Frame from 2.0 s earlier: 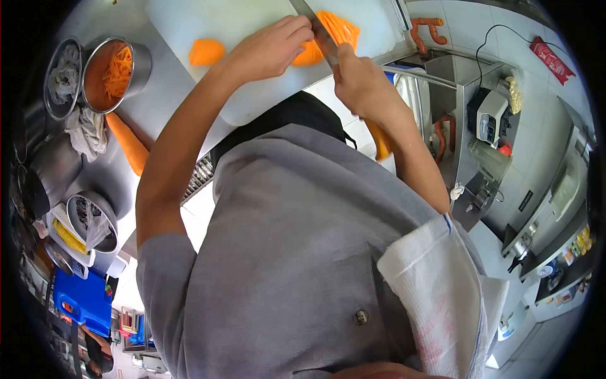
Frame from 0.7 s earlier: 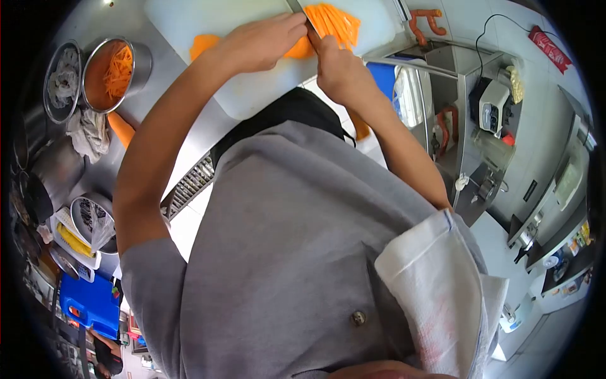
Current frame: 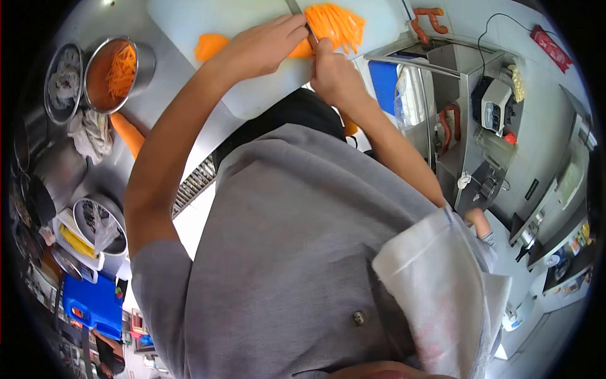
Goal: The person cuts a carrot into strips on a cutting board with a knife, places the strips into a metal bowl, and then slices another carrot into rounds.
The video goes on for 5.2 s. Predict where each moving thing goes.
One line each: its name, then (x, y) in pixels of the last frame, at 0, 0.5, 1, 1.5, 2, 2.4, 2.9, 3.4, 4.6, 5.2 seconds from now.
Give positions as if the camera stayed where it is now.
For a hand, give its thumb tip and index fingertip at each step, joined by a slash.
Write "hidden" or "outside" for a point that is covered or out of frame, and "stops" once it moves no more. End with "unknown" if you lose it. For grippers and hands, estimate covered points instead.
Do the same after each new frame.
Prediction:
chef's knife with yellow handle: (312, 38) (309, 42) (307, 40) (298, 40) (302, 39) (297, 45) (295, 49) (294, 53) (280, 45) (275, 43)
left hand: (281, 47)/(301, 38) (281, 47)/(297, 38) (280, 44)/(295, 36) (279, 41)/(286, 34) (274, 39)/(285, 33) (273, 43)/(283, 37) (271, 44)/(281, 39) (265, 43)/(276, 40) (259, 46)/(268, 44) (263, 43)/(264, 41)
right hand: (317, 68)/(324, 57) (317, 73)/(324, 60) (312, 74)/(320, 62) (308, 73)/(316, 60) (304, 78)/(314, 64) (298, 82)/(307, 68) (297, 83)/(304, 72) (293, 91)/(304, 77) (276, 83)/(287, 67) (270, 80)/(281, 68)

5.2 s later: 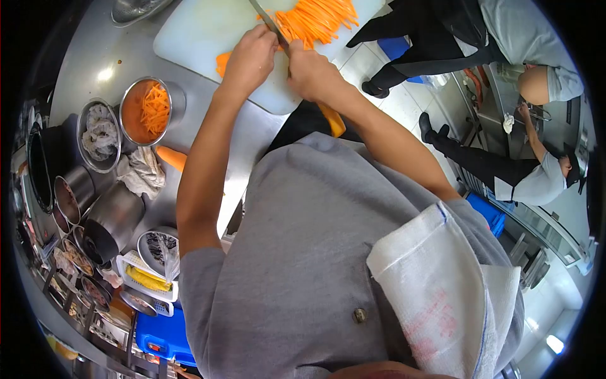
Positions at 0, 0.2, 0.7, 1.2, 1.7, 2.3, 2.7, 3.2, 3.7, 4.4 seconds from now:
chef's knife with yellow handle: (284, 45) (284, 45) (281, 36) (324, 45) outside outside stops
bunch of carrot strips: (314, 19) (314, 19) (314, 19) (333, 10) (331, 10) (307, 17) (277, 20) (129, 118) (151, 119) (150, 115)
left hand: (273, 46)/(273, 43) (272, 44)/(271, 43) (269, 45)/(269, 41) (346, 30)/(355, 4) outside (308, 26)/(280, 35) (291, 39)/(278, 31) (137, 126)/(139, 114) (137, 131)/(141, 123) (134, 128)/(135, 111)
right hand: (293, 73)/(298, 60) (292, 74)/(297, 60) (297, 62)/(299, 54) (359, 57)/(360, 42) (378, 22)/(380, 9) (317, 8)/outside (280, 28)/(288, 22) (126, 127)/(132, 114) (135, 117)/(142, 113) (136, 106)/(130, 115)

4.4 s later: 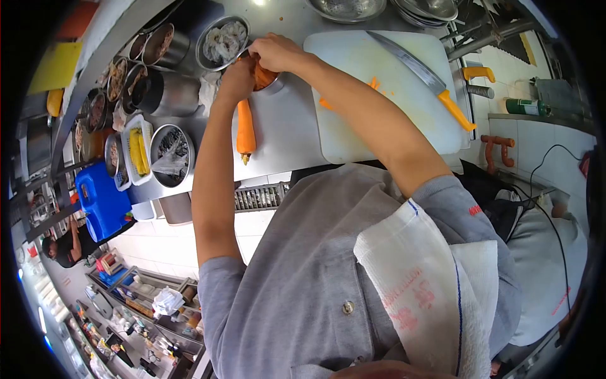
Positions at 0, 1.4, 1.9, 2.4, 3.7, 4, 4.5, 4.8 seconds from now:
chef's knife with yellow handle: (429, 80) (417, 129) (386, 157) (336, 126) (402, 112) (414, 149) (417, 171) (414, 172)
thick carrot chunk: (326, 102) (326, 102) (326, 102) (326, 102) (326, 102) (353, 108) (407, 132) (406, 131)
small pile of carrot scraps: (374, 84) (374, 84) (384, 108) hidden hidden hidden hidden hidden
left hand: (249, 68)/(260, 60) (353, 105)/(354, 94) (389, 118)/(383, 97) (329, 71)/(319, 50) (252, 62)/(248, 43) (353, 115)/(354, 101) (408, 131)/(409, 124) (408, 131)/(407, 123)
right hand: (264, 59)/(255, 58) (435, 162)/(432, 143) (388, 186)/(389, 177) (336, 146)/(339, 132) (414, 151)/(415, 128) (422, 174)/(421, 171) (421, 187)/(415, 188) (420, 189)/(416, 194)

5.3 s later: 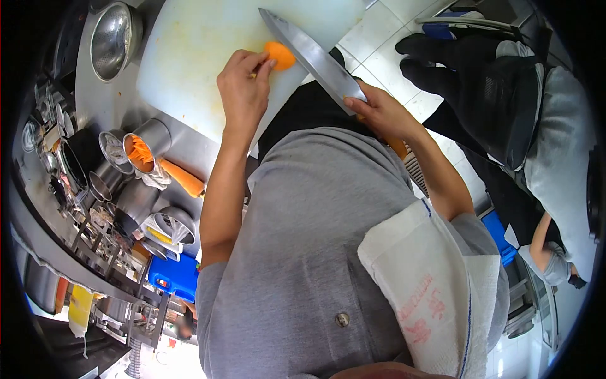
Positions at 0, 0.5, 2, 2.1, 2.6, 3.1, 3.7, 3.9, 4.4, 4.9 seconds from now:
chef's knife with yellow handle: (333, 79) (319, 73) (301, 83) (310, 92) (296, 88) (307, 107) (344, 60) (344, 63) (345, 77) (321, 52)
thick carrot chunk: (278, 56) (279, 55) (272, 55) (272, 57) (260, 50) (231, 31) (221, 28) (224, 26) (282, 41) (282, 40)
round carrot slice: hidden hidden hidden hidden hidden (266, 52) (235, 110) (224, 106) stops
left hand: (273, 60)/(266, 54) (274, 60)/(267, 55) (267, 56)/(258, 52) (265, 58)/(258, 54) (258, 52)/(252, 49) (225, 31)/(219, 26) (242, 98)/(240, 78) (231, 34)/(223, 22) (277, 43)/(271, 36) (276, 42)/(272, 37)
right hand: (345, 101)/(349, 105) (330, 94)/(333, 96) (305, 101)/(321, 105) (313, 110)/(329, 113) (308, 105)/(319, 107) (326, 126)/(334, 123) (358, 89)/(368, 94) (355, 86)/(363, 91) (356, 100)/(361, 105) (330, 72)/(340, 82)

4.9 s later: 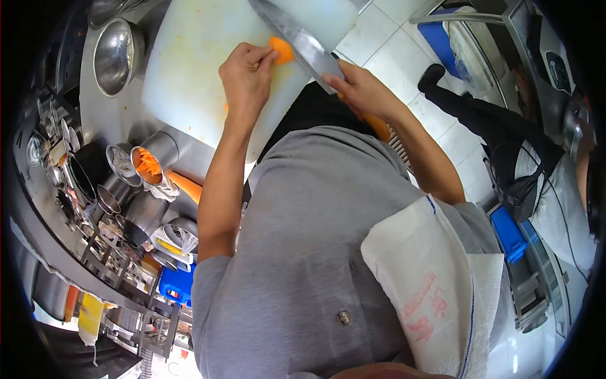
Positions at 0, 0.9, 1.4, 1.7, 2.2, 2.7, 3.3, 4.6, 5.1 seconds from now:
chef's knife with yellow handle: (318, 60) (309, 66) (313, 87) (300, 84) (367, 65) (362, 61) (359, 65) (348, 69) (334, 59)
thick carrot chunk: (280, 50) (278, 51) (275, 51) (260, 48) (216, 45) (216, 45) (230, 31) (297, 38) (291, 37)
round carrot slice: hidden hidden hidden (279, 50) (275, 51) (236, 117) stops
left hand: (274, 53)/(270, 48) (273, 53)/(268, 50) (270, 55)/(266, 50) (256, 51)/(252, 47) (279, 52)/(260, 40) (232, 113)/(228, 112) (235, 34)/(221, 25) (293, 43)/(291, 39) (289, 42)/(287, 38)
right hand: (328, 78)/(339, 87) (314, 83)/(325, 88) (320, 102)/(334, 106) (308, 99)/(323, 102) (372, 90)/(374, 94) (368, 85)/(374, 90) (369, 90)/(372, 92) (356, 90)/(365, 98) (339, 79)/(350, 86)

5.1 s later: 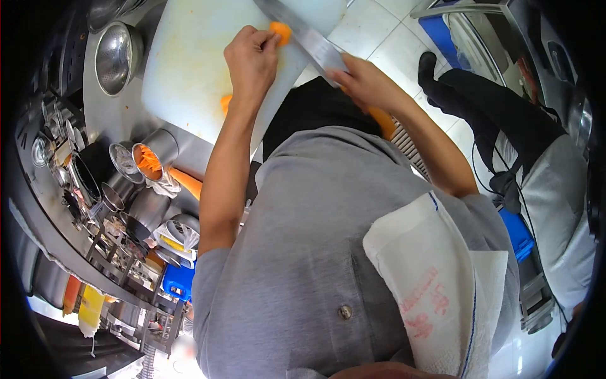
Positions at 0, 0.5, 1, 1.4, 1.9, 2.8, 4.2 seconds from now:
chef's knife with yellow handle: (321, 52) (300, 60) (328, 83) (323, 93) (323, 81) (348, 67) (310, 46)
thick carrot chunk: (279, 33) (284, 34) (239, 23) (234, 25) (228, 28) (289, 28) (287, 27)
round carrot slice: hidden hidden (280, 31) (271, 35) (233, 118) hidden hidden
left hand: (276, 38)/(274, 35) (281, 38)/(279, 34) (243, 20)/(239, 17) (271, 39)/(263, 31) (228, 122)/(219, 116) (282, 31)/(282, 27) (283, 33)/(282, 28)
right hand: (326, 71)/(339, 78) (307, 75)/(322, 81) (349, 103)/(362, 105) (347, 112)/(359, 105) (344, 100)/(356, 97) (356, 88)/(358, 87) (312, 64)/(327, 70)

